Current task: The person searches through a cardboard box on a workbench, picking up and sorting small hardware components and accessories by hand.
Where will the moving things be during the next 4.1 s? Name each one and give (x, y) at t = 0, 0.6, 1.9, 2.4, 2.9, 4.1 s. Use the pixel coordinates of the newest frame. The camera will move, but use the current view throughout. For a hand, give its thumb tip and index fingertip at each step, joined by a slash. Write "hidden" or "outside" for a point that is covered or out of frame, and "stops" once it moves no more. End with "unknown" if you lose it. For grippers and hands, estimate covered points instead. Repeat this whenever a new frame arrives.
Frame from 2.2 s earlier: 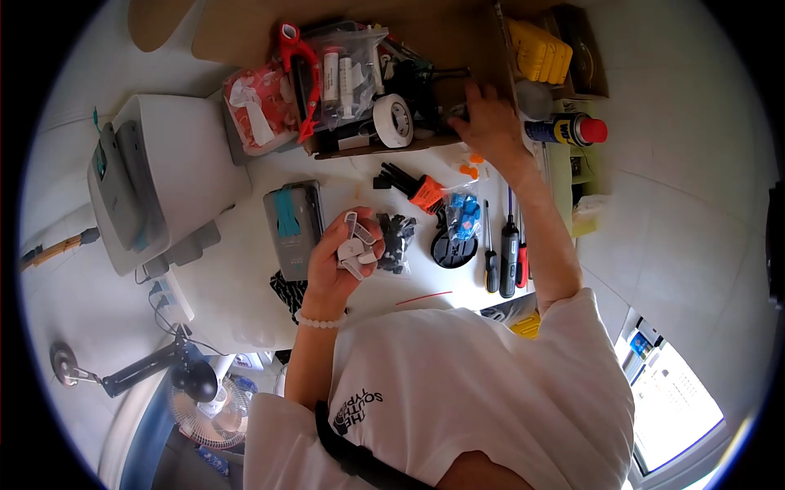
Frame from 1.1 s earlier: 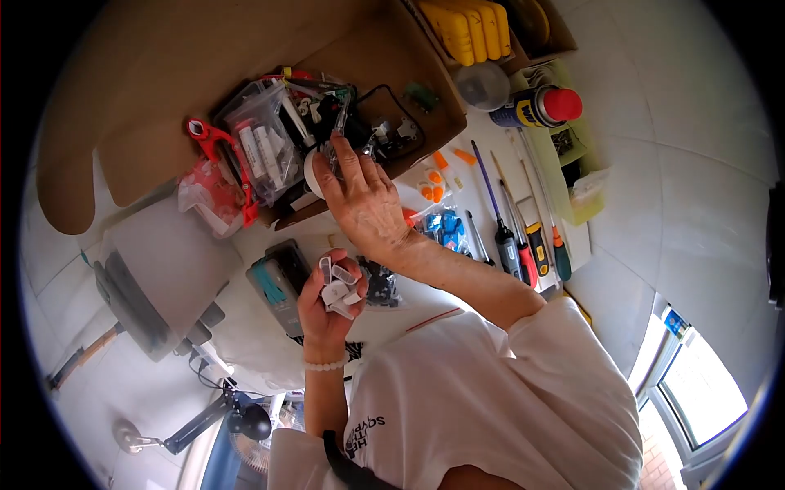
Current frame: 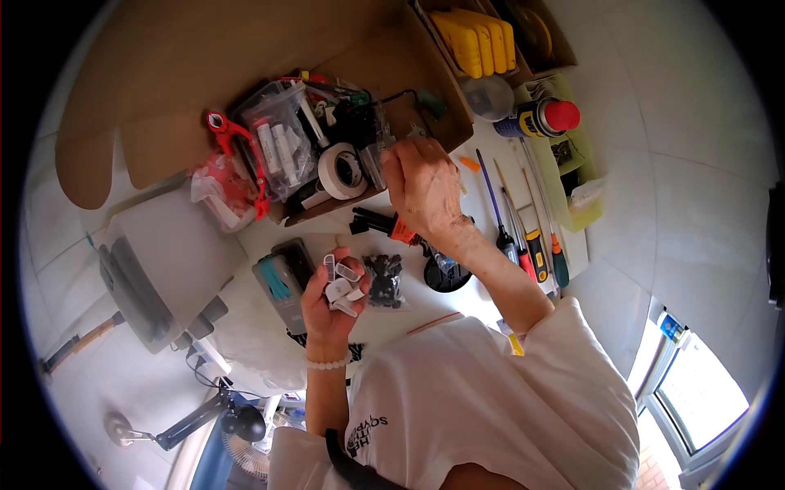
bunch of white plastic clips: (343, 285) (337, 290) (338, 279) (332, 282) (328, 288) (319, 336)
small crumpled clear bag: (379, 157) (390, 146) (373, 127) (385, 129) (398, 143) (398, 143)
small green circuit board: (430, 104) hidden (399, 128) (421, 132) hidden hidden
left hand: (316, 265)/(343, 249) (310, 268)/(338, 253) (312, 257)/(336, 242) (308, 261)/(334, 245) (302, 267)/(327, 251) (291, 317)/(312, 303)
right hand: (391, 160)/(400, 154) (421, 117)/(420, 97) (364, 172)/(361, 126) (359, 169)/(373, 123) (428, 111)/(421, 101) (421, 110)/(416, 101)

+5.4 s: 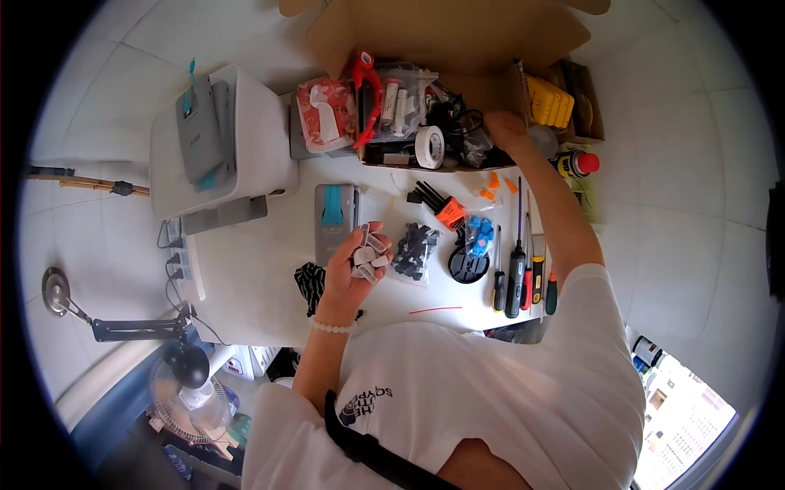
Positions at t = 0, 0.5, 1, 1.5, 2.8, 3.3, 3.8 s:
bunch of white plastic clips: (369, 256) (369, 257) (364, 268) (392, 262) (394, 245) stops
left hand: (355, 230)/(378, 226) (355, 231)/(378, 226) (349, 239)/(373, 234) (380, 234)/(403, 232) (381, 216)/(406, 214) stops
right hand: (495, 130)/(491, 127) (495, 132)/(491, 131) (513, 121)/(513, 118) (523, 204)/(522, 200) (489, 204)/(491, 181) (489, 198)/(486, 190) (484, 193)/(484, 187)

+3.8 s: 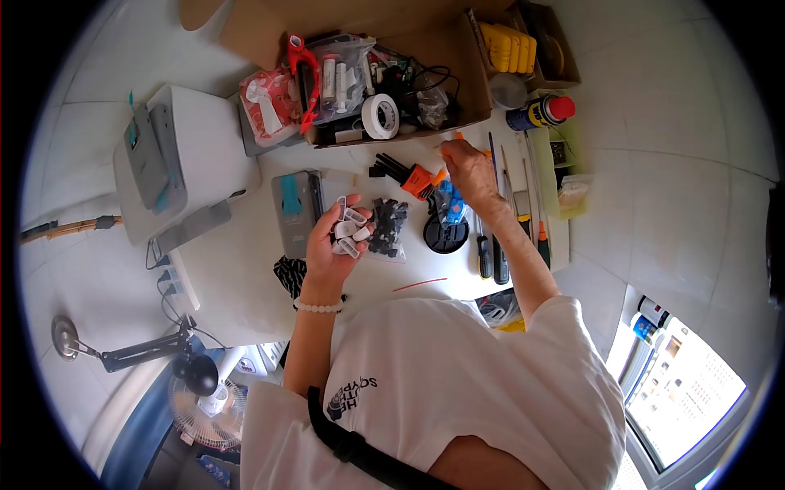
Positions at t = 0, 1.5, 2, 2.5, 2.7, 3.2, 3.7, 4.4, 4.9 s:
bunch of white plastic clips: (351, 229) (302, 279) (329, 277) (343, 263) (359, 253) (377, 243) stops
clear bag of black parts: (389, 228) (389, 216) (423, 235) (461, 168) (493, 68) (437, 38) (431, 41) (427, 42) (425, 39)
left hand: (334, 202)/(357, 196) (279, 258)/(299, 247) (310, 255)/(331, 246) (328, 239)/(348, 232) (348, 232)/(363, 226) (372, 223)/(384, 221) stops
right hand: (449, 156)/(447, 149) (377, 251)/(373, 221) (446, 236)/(433, 217) (486, 177)/(482, 149) (499, 83)/(511, 54) (436, 28)/(440, 16) (438, 39)/(453, 23) (436, 64)/(443, 43) (422, 52)/(431, 37)

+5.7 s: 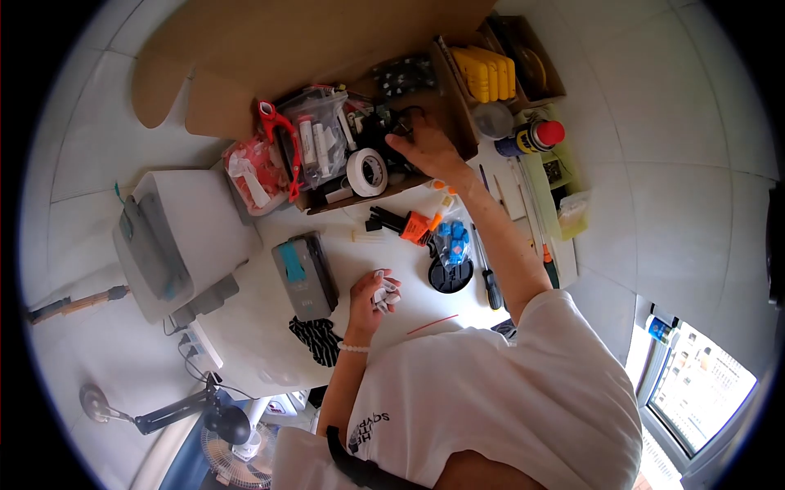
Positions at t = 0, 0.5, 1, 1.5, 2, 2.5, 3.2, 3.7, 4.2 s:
small green circuit board: hidden (439, 141) (436, 141) (433, 140) (431, 140) (444, 126) (425, 98) (422, 75) (384, 80)
thin black cable: (411, 114) (391, 111) (411, 113) stops
right hand: (389, 138)/(416, 110) (380, 148)/(396, 112) (420, 145)/(429, 134) (438, 146)/(430, 130) (437, 152)/(432, 140) (456, 128)/(452, 122) (433, 98)/(430, 93) (420, 76)/(426, 64) (386, 84)/(389, 71)

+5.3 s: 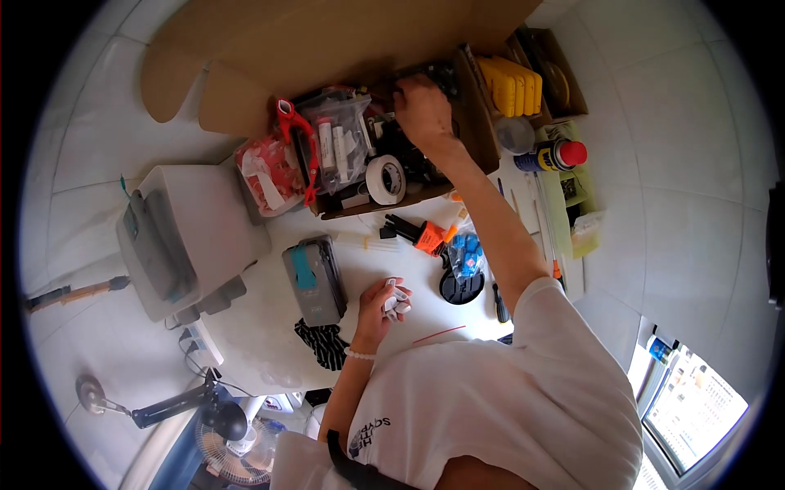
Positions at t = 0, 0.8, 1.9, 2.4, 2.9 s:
right hand: (401, 97)/(403, 89) (393, 155)/(427, 122) (410, 152)/(444, 125) (426, 175)/(454, 149) (518, 233)/(516, 224)

